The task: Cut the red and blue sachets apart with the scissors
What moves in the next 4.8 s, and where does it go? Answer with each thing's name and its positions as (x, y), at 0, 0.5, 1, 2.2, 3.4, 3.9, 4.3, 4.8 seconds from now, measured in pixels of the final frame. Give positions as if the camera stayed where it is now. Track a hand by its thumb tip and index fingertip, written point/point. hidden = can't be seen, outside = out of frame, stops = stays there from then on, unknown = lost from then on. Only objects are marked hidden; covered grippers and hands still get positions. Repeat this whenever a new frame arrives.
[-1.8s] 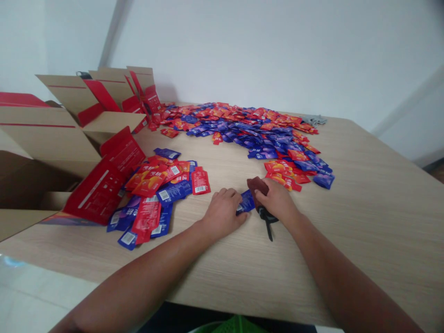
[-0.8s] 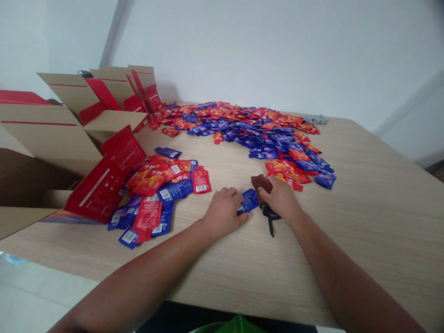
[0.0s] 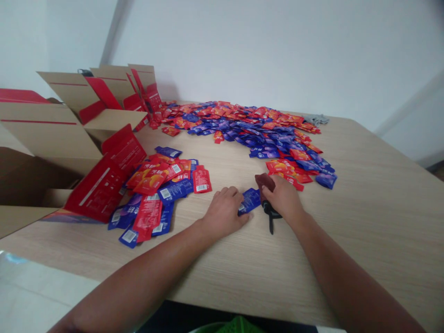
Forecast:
brown folded umbrella: (268, 193) (276, 184) (256, 205) (260, 198) (259, 205) (264, 197) (260, 202) (264, 198)
blue sachet: (249, 201) (250, 191) (242, 210) (245, 202) (244, 206) (248, 200) (244, 204) (247, 201)
left hand: (250, 215)/(244, 204) (244, 197)/(241, 203) (236, 200)/(237, 199) (247, 210)/(245, 204) stops
right hand: (265, 187)/(266, 185) (277, 176)/(281, 173) (249, 200)/(246, 191) (254, 192)/(256, 190) (254, 200)/(245, 189) (261, 191)/(256, 187) (256, 196)/(248, 188) (260, 192)/(255, 189)

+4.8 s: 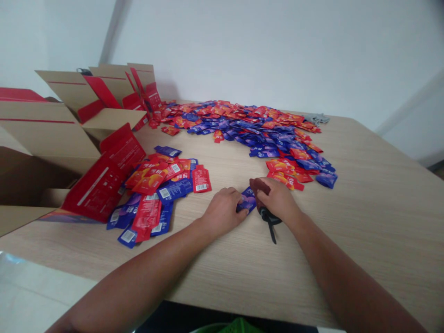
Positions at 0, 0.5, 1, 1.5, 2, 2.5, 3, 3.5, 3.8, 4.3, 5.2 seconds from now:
brown folded umbrella: (264, 198) (258, 208) (264, 198) (264, 198) (265, 195) (269, 189) (258, 202) (261, 199) (256, 205) (262, 198) (261, 198)
left hand: (246, 211)/(240, 208) (245, 211)/(241, 207) (245, 210)/(241, 207) (246, 210)/(241, 207) (245, 221)/(256, 219) (249, 215)/(250, 208) (246, 210)/(242, 203) stops
right hand: (260, 192)/(254, 188) (253, 203)/(241, 195) (260, 191)/(256, 187) (260, 191)/(256, 188) (262, 188)/(258, 182) (267, 180)/(267, 173) (253, 196)/(248, 189) (257, 193)/(253, 186) (250, 198)/(244, 189) (258, 190)/(256, 187) (257, 191)/(253, 185)

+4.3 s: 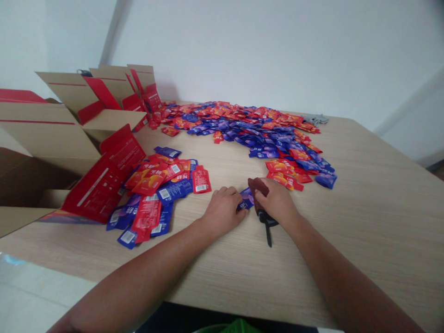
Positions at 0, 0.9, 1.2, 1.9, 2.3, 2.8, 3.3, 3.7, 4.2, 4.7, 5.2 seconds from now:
brown folded umbrella: (262, 199) (261, 199) (257, 205) (256, 202) (262, 195) (255, 202) (262, 195) (261, 197) (265, 193) stops
blue sachet: (246, 200) (245, 200) (242, 205) (243, 206) (247, 199) (242, 207) (246, 200) (246, 200) (248, 198) (247, 195) (236, 188)
left hand: (245, 211)/(242, 205) (245, 211)/(242, 205) (245, 210)/(242, 205) (246, 211)/(243, 207) (246, 211)/(243, 206) (246, 211)/(244, 206) (246, 211)/(243, 207) (246, 211)/(243, 207) (250, 212)/(246, 196) (244, 209)/(248, 194) (237, 198)/(237, 187)
right hand: (258, 191)/(255, 188) (256, 192)/(253, 186) (252, 197)/(245, 188) (251, 196)/(247, 188) (260, 187)/(260, 185) (250, 196)/(245, 187) (258, 187)/(257, 179) (257, 190)/(255, 186) (262, 186)/(263, 185) (265, 184)/(266, 182) (263, 185)/(264, 181)

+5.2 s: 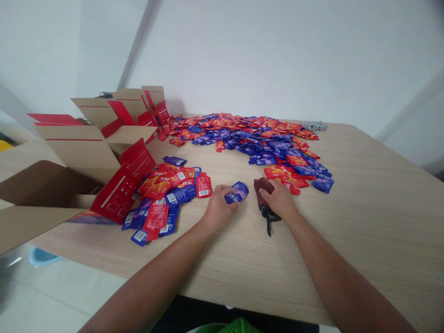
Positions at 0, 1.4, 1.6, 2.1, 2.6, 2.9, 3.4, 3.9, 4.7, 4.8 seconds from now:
blue sachet: (237, 193) (186, 164) stops
left hand: (237, 203)/(237, 192) (229, 195)/(234, 186) (216, 186)/(220, 180) (236, 172)/(240, 165) (259, 166)/(256, 159) (257, 164)/(256, 162) (261, 166)/(261, 156) (260, 163)/(261, 158) (261, 164)/(264, 158) (262, 164)/(265, 157)

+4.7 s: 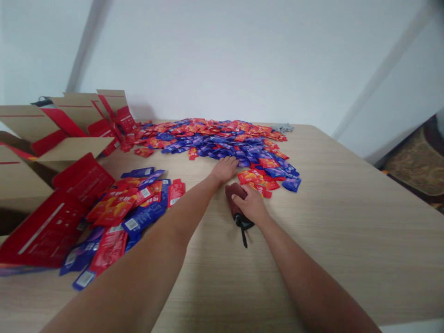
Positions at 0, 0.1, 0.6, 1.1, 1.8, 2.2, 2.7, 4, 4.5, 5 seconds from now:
brown folded umbrella: (238, 203) (238, 204) (238, 204) (246, 196) (243, 197) (243, 200) (236, 208) (234, 207) (227, 217) (231, 208)
blue sachet: (242, 164) (242, 164) (242, 163) (227, 194) (218, 231) (216, 219) (211, 218) (207, 223) (209, 223) (208, 219)
left hand: (236, 170)/(239, 163) (237, 170)/(240, 163) (238, 168)/(238, 169) (220, 195)/(221, 195) (233, 217)/(229, 198) (229, 234)/(224, 232) (225, 236)/(230, 238) (222, 236)/(224, 240) (220, 231)/(222, 239) (219, 231)/(224, 235)
right hand: (235, 196)/(238, 196) (234, 196)/(238, 197) (234, 195)/(237, 196) (242, 187)/(243, 185) (240, 189)/(241, 185) (239, 190)/(240, 187) (230, 202)/(231, 197) (228, 206)/(228, 195) (224, 214)/(217, 205) (230, 203)/(227, 194)

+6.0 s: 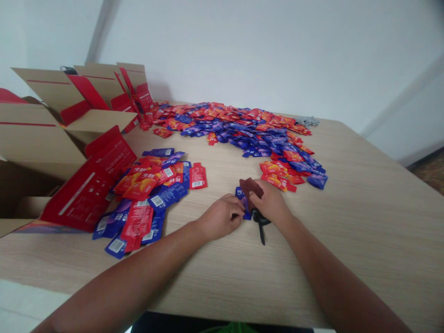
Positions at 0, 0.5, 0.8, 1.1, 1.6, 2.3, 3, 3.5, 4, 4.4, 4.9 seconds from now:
brown folded umbrella: (254, 198) (251, 204) (256, 197) (250, 205) (256, 197) (263, 193) (256, 201) (252, 204) (255, 199) (256, 202) (251, 207)
blue sachet: (243, 203) (245, 207) (243, 202) (243, 208) (243, 204) (244, 208) (239, 204) (236, 206) (237, 204) (238, 204) (234, 206)
left hand: (241, 217)/(246, 222) (241, 217)/(245, 223) (241, 217)/(246, 222) (241, 216)/(243, 224) (236, 217)/(249, 221) (241, 215)/(242, 209) (241, 213)/(239, 208) (240, 211)/(239, 207) (239, 211)/(238, 207) (239, 211)/(238, 206) (238, 211)/(234, 205)
right hand: (252, 193)/(249, 189) (248, 200)/(241, 190) (254, 193)/(251, 189) (248, 201)/(241, 191) (253, 192)/(251, 188) (263, 185)/(263, 181) (254, 194)/(253, 192) (248, 198)/(247, 194) (254, 193)/(251, 185) (253, 196)/(252, 195) (246, 201)/(243, 198)

